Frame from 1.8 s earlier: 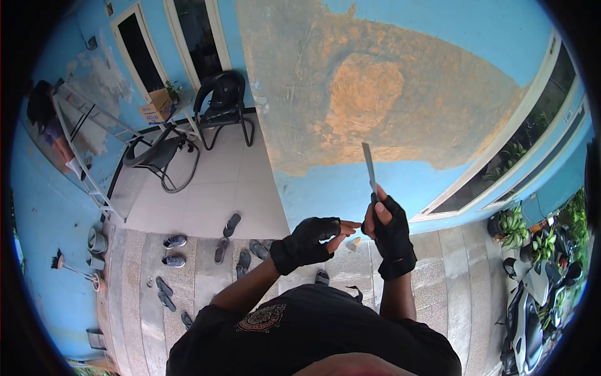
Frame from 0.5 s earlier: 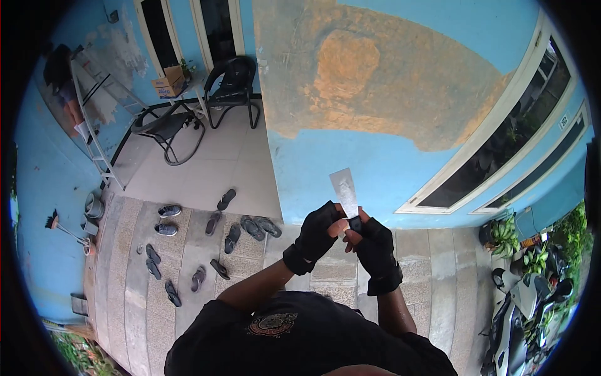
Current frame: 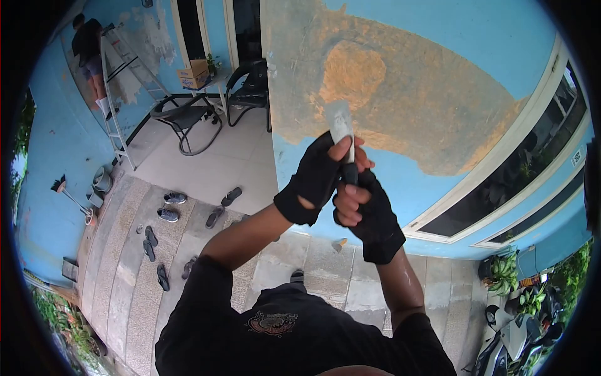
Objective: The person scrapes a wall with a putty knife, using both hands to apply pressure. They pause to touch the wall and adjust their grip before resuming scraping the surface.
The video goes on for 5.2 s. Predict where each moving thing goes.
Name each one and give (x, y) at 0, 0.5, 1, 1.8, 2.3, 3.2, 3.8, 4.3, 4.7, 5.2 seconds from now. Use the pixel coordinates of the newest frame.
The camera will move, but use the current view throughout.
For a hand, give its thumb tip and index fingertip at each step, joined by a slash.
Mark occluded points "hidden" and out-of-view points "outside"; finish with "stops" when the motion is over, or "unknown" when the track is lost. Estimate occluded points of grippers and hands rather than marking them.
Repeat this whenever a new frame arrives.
metal putty knife with black handle: (346, 146) (363, 43) (349, 22) (343, 22) (343, 23) (343, 25) (342, 28) (338, 24) (335, 21) (335, 20)
left hand: (345, 139)/(359, 145) (359, 27)/(375, 42) (350, 14)/(360, 27) (346, 13)/(357, 24) (348, 16)/(358, 26) (346, 19)/(356, 28) (348, 20)/(356, 30) (340, 13)/(351, 23) stops
right hand: (351, 186)/(349, 180) (364, 74)/(372, 67) (349, 49)/(355, 44) (343, 48)/(348, 45) (345, 48)/(350, 44) (346, 52)/(354, 46) (342, 53)/(350, 47) (339, 44)/(347, 41) stops

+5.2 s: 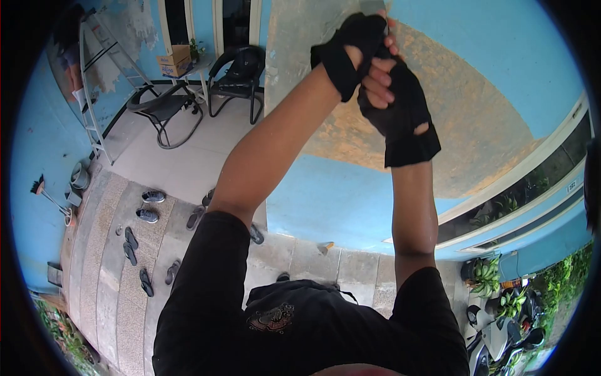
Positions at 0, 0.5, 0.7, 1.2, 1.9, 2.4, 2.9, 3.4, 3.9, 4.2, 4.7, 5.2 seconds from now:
metal putty knife with black handle: (377, 23) (388, 24) (387, 31) (392, 23) (390, 129) (407, 74) (393, 35) (392, 35) (391, 32) (392, 35) (394, 33) (394, 26)
left hand: (385, 15)/(392, 28) (396, 20)/(400, 34) (393, 21)/(396, 36) (387, 9)/(393, 22) (390, 118)/(396, 135) (410, 52)/(415, 74) (399, 25)/(404, 45) (399, 25)/(404, 46) (398, 27)/(404, 46) (397, 23)/(404, 41) (401, 25)/(405, 43) (400, 16)/(407, 36)
right hand: (380, 58)/(392, 54) (384, 63)/(397, 61) (384, 67)/(397, 64) (391, 59)/(399, 47) (390, 166)/(390, 173) (411, 108)/(412, 109) (396, 65)/(400, 66) (398, 66)/(401, 66) (400, 70)/(406, 69) stops

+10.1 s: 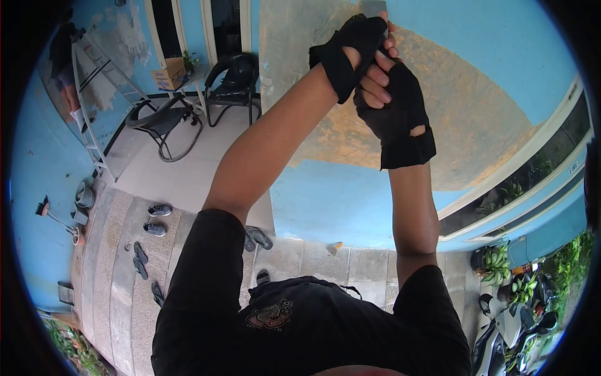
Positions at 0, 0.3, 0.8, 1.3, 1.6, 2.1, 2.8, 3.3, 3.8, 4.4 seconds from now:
metal putty knife with black handle: (378, 23) (380, 25) (357, 104) (364, 219) (365, 221) (315, 243) (326, 222) (318, 174) (366, 61) (372, 24)
left hand: (386, 19)/(389, 34) (386, 17)/(390, 33) (359, 86)/(370, 102) (307, 208)/(324, 212) (284, 202)/(328, 215) (286, 252)/(313, 257) (281, 250)/(299, 241) (285, 209)/(299, 203) (376, 130)/(374, 113) (389, 87)/(386, 77)
right hand: (383, 56)/(392, 56) (384, 55)/(392, 57) (359, 138)/(359, 133) (352, 237)/(358, 225) (343, 243)/(367, 222) (308, 266)/(318, 249) (321, 235)/(322, 225) (309, 191)/(310, 181) (355, 134)/(351, 131) (382, 95)/(376, 95)

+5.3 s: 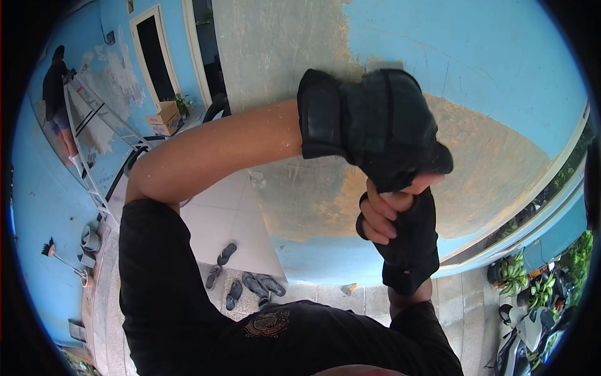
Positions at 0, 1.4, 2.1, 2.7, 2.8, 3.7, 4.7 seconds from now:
metal putty knife with black handle: (385, 68) (368, 74) (366, 59) (365, 46) (362, 52) hidden (302, 274)
left hand: (424, 183)/(421, 162) (420, 169)/(403, 152) (422, 158)/(403, 143) (399, 169)/(391, 148) (404, 166)/(394, 144) (407, 189)/(392, 173) (281, 312)/(282, 309)
right hand: (388, 187)/(389, 198) (382, 187)/(390, 205) (383, 171)/(382, 184) (364, 167)/(368, 182) (363, 169)/(365, 185) (378, 207)/(379, 214) (292, 301)/(294, 277)

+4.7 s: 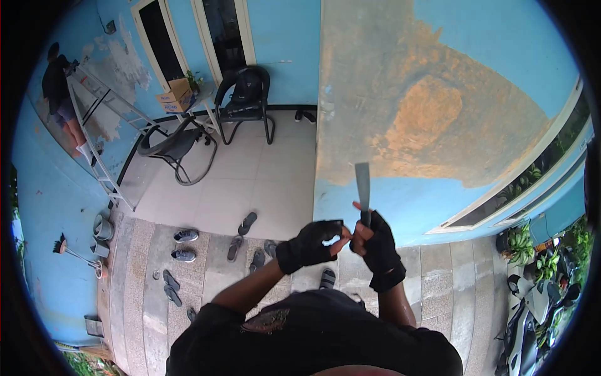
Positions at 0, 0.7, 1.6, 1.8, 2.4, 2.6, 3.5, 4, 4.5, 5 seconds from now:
metal putty knife with black handle: (364, 199) (355, 239) (448, 246) (448, 233) (436, 80) (426, 52) (416, 30) (414, 28) (415, 20) (416, 13)
left hand: (345, 241)/(347, 237) (330, 282)/(332, 279) (476, 371)/(495, 348) (474, 282)/(484, 277) (463, 140)/(467, 129) (469, 115)/(461, 102) (473, 90)/(453, 81) (462, 86)/(453, 84) (463, 76)/(453, 75) (467, 66)/(457, 67)
right hand: (358, 225)/(354, 206) (344, 265)/(341, 245) (442, 266)/(436, 251) (444, 259)/(439, 241) (455, 132)/(452, 140) (446, 105)/(449, 117) (444, 91)/(452, 103) (440, 91)/(453, 108) (446, 85)/(459, 100) (448, 77)/(462, 94)

